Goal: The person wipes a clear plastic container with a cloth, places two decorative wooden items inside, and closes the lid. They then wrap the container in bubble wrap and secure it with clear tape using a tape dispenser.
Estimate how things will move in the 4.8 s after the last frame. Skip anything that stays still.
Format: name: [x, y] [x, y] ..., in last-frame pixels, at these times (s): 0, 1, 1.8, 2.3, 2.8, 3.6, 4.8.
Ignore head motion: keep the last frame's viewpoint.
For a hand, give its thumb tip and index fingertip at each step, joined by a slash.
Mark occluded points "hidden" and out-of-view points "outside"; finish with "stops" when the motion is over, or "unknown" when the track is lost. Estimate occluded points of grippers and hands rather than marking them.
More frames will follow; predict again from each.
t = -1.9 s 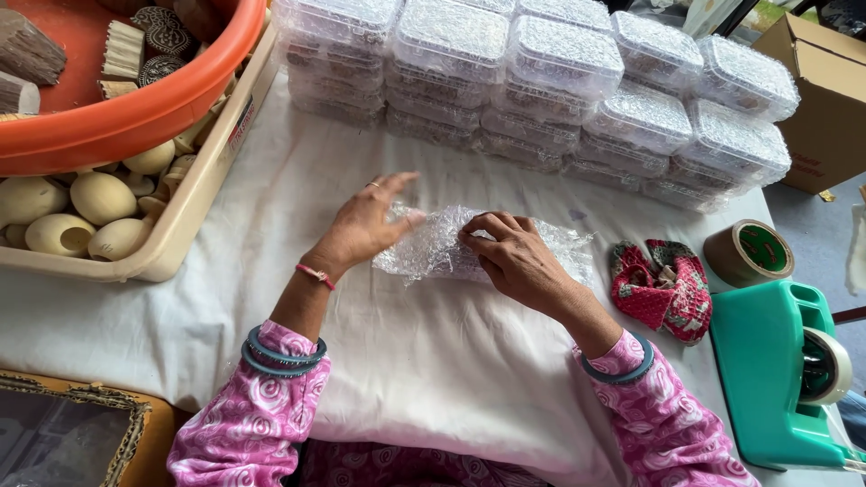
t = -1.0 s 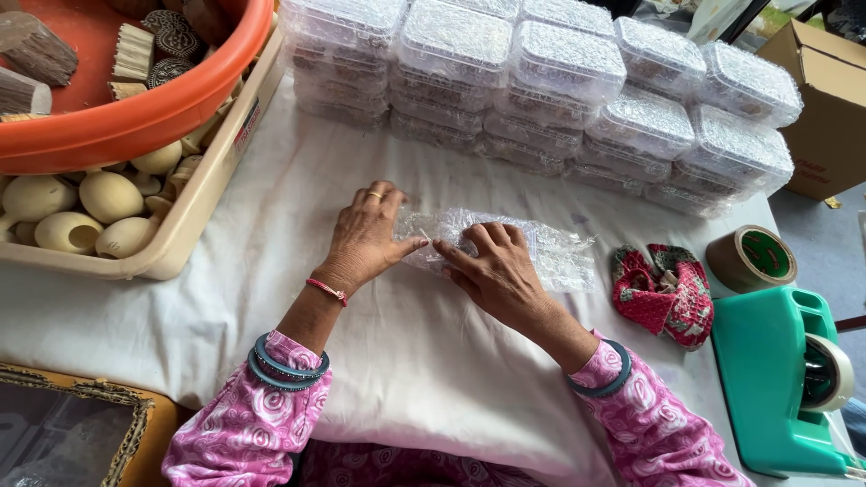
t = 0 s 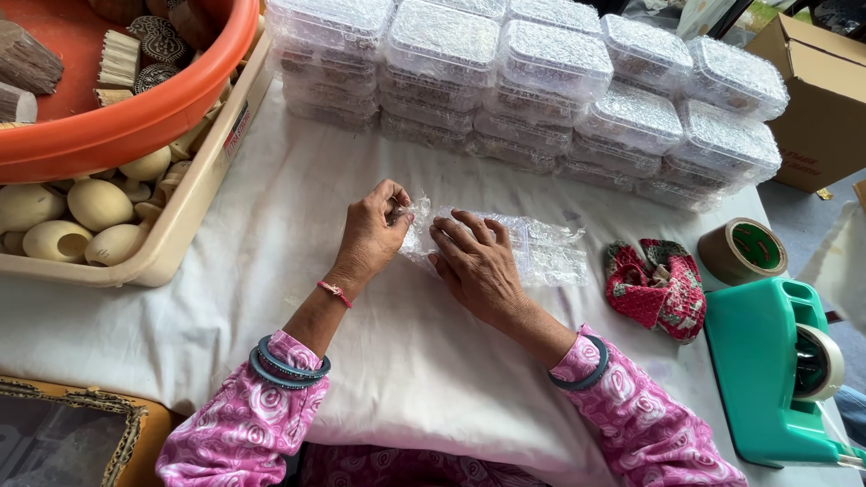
clear plastic container in bubble wrap: [487, 246] [503, 254] [506, 259] [514, 259] [518, 259] [528, 262] [480, 265]
left hand: [411, 215]/[405, 205] [447, 214]/[444, 196] [457, 257]/[458, 219] [466, 264]/[463, 225] [471, 269]/[465, 224] [478, 277]/[475, 230] [438, 252]/[443, 225]
right hand: [433, 258]/[434, 228] [462, 242]/[466, 232] [505, 238]/[498, 216] [493, 268]/[476, 249] [477, 260]/[478, 249] [488, 264]/[485, 224] [467, 301]/[483, 243]

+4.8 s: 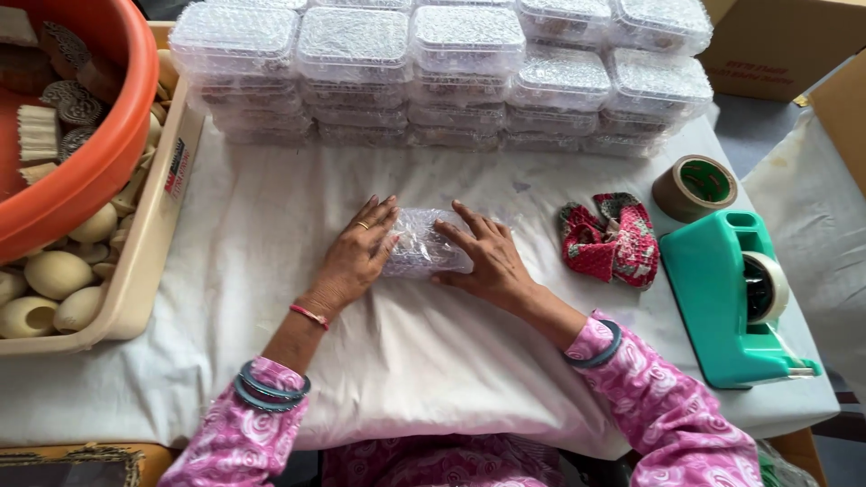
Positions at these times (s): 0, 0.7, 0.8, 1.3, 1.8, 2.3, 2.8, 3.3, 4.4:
right hand: [433, 281]/[439, 221] [429, 284]/[413, 238] [429, 283]/[414, 238] [432, 279]/[420, 235] [420, 274]/[409, 231] [501, 230]/[494, 203] [470, 265]/[468, 220] [476, 268]/[473, 225] [814, 342]/[803, 347]

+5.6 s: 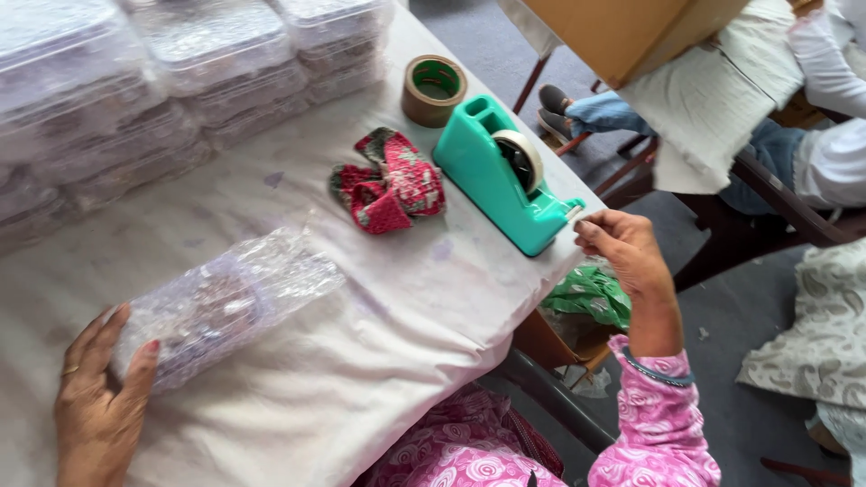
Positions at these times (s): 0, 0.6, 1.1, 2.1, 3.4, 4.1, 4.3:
clear plastic container in bubble wrap: [216, 308] [198, 310] [207, 322] [230, 299] [224, 299] [218, 292] [223, 285]
strip of clear tape: [575, 221] [381, 261] [153, 309] hidden hidden hidden hidden
strip of clear tape: hidden hidden hidden hidden hidden [564, 190] [584, 179]
left hand: [155, 348]/[124, 309] [151, 343]/[107, 305] [171, 336]/[129, 297] [183, 331]/[138, 293] [171, 338]/[142, 313] [171, 332]/[146, 301] [177, 327]/[152, 296]
right hand: [583, 224]/[576, 225] [446, 249]/[447, 237] [138, 320]/[179, 293] [253, 215]/[260, 191] [426, 212]/[416, 195] [565, 188]/[559, 185] [572, 182]/[570, 184]

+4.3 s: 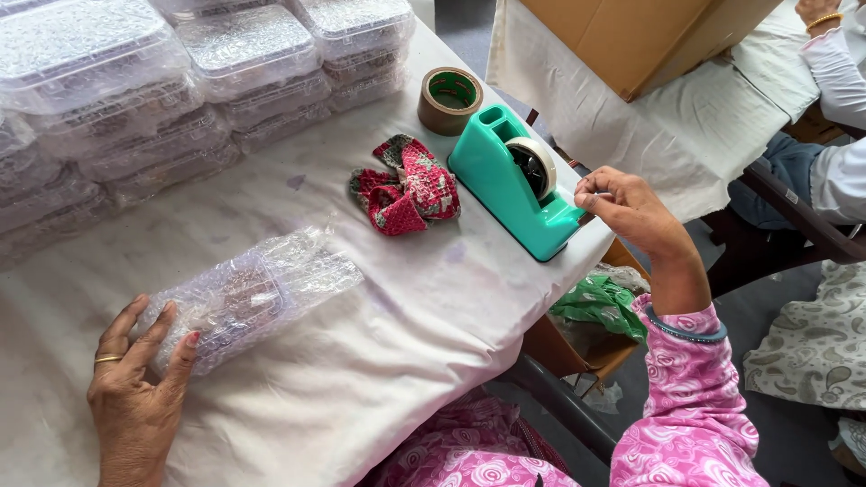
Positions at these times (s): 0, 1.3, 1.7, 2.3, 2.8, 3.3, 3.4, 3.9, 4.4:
clear plastic container in bubble wrap: [241, 300] [232, 306] [229, 313] [242, 305] [244, 302] [233, 304] [229, 306] [248, 304] [268, 290]
strip of clear tape: [590, 196] hidden [199, 299] [223, 298] hidden hidden hidden hidden hidden
left hand: [197, 341]/[174, 311] [190, 336]/[163, 310] [196, 333]/[169, 308] [200, 328]/[175, 303] [204, 331]/[177, 304] [201, 331]/[174, 303] [201, 332]/[175, 304] [184, 335]/[158, 306] [269, 300]/[257, 276]
right hand: [579, 199]/[576, 201] [354, 298]/[355, 280] [189, 303]/[220, 284] [215, 301]/[239, 270] [270, 234]/[300, 224] [273, 322]/[239, 296] [265, 329]/[229, 305] [301, 242]/[293, 224] [293, 246]/[284, 222]

